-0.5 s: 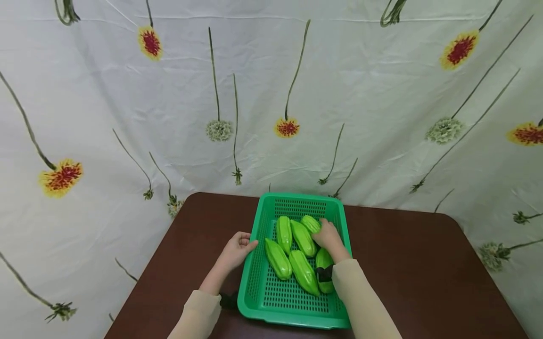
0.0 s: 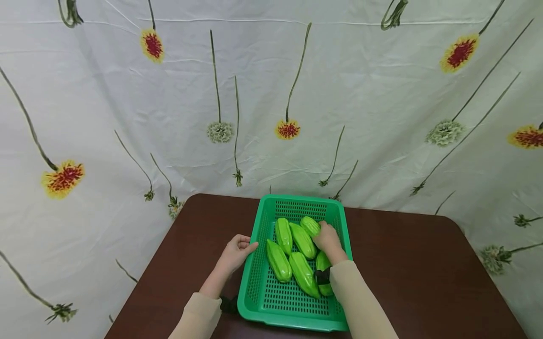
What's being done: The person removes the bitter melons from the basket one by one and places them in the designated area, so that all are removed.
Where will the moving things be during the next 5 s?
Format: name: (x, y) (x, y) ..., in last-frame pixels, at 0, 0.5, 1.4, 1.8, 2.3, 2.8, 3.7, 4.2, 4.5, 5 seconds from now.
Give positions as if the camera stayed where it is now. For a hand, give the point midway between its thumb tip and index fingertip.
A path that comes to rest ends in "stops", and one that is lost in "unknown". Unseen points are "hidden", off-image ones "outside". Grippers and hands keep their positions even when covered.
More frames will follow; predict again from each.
green bitter melon: (312, 228) (313, 225) (326, 212) (351, 213) (369, 232) (369, 248) (365, 255) stops
right hand: (307, 229) (308, 226) (319, 212) (343, 213) (362, 232) (361, 248) (357, 255) (359, 255) (362, 254) (364, 226)

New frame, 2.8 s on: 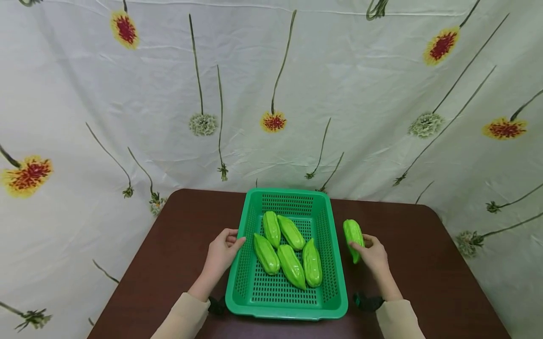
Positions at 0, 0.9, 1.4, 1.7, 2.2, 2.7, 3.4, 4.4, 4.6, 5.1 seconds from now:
right hand: (346, 238) (343, 245) (344, 245) (347, 244) (349, 218) (326, 200) (292, 208) (279, 223) (279, 225) (279, 229)

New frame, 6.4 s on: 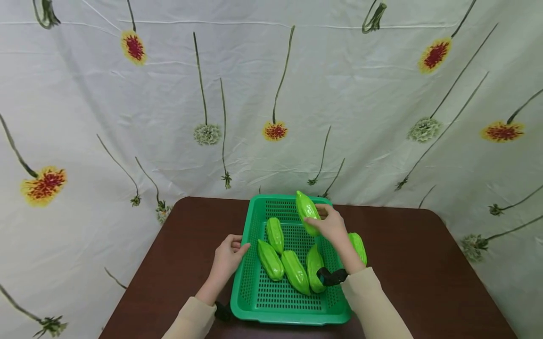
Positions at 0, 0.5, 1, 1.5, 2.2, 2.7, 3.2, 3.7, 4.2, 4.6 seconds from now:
green bitter melon: (308, 213) (343, 213) (365, 226) (372, 239) (374, 252) stops
right hand: (300, 211) (336, 211) (357, 224) (365, 237) (365, 249) (364, 249) (365, 249) (368, 242) (354, 216) (323, 207)

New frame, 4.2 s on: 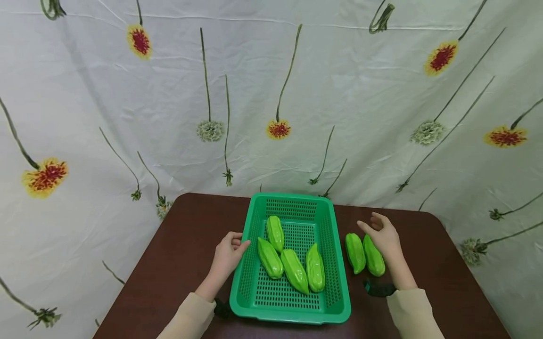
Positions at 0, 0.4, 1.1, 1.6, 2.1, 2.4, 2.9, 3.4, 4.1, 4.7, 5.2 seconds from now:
green bitter melon: (275, 233) (275, 233) (275, 233) (275, 233) (275, 233) (275, 231) (276, 230) (276, 223) (290, 208) (326, 208) (360, 213)
right hand: (355, 216) (324, 207) (283, 213) (269, 222) (265, 227) (266, 230) (267, 229) (268, 221) (281, 208) (318, 207) (351, 212)

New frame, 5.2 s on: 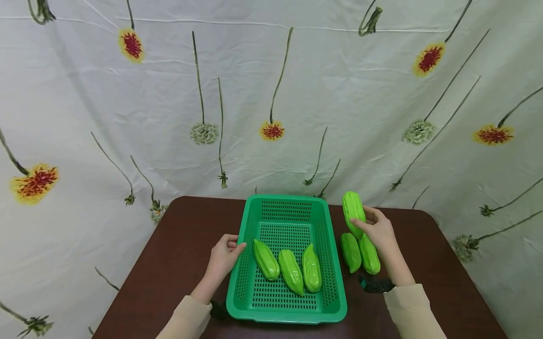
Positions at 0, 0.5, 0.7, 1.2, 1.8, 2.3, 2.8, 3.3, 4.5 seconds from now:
green bitter melon: (355, 213) (374, 225) (378, 230) (386, 247) (385, 256) stops
right hand: (346, 211) (366, 224) (371, 230) (379, 246) (379, 253) (377, 253) (380, 246) (367, 223) (289, 214)

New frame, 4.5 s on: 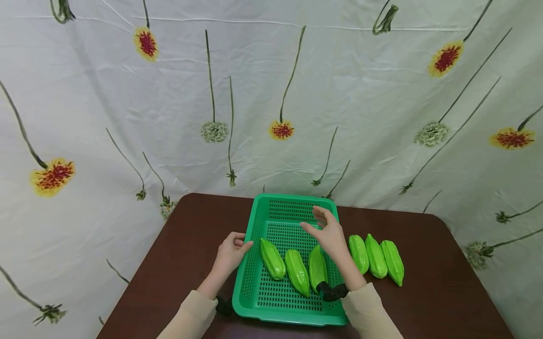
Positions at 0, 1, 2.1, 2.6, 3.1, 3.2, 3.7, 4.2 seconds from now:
green bitter melon: (272, 259) (272, 259) (271, 259) (271, 259) (273, 250) (273, 247) (285, 235) (318, 226)
right hand: (297, 214) (262, 233) (254, 248) (255, 252) (257, 241) (258, 239) (272, 227) (306, 215)

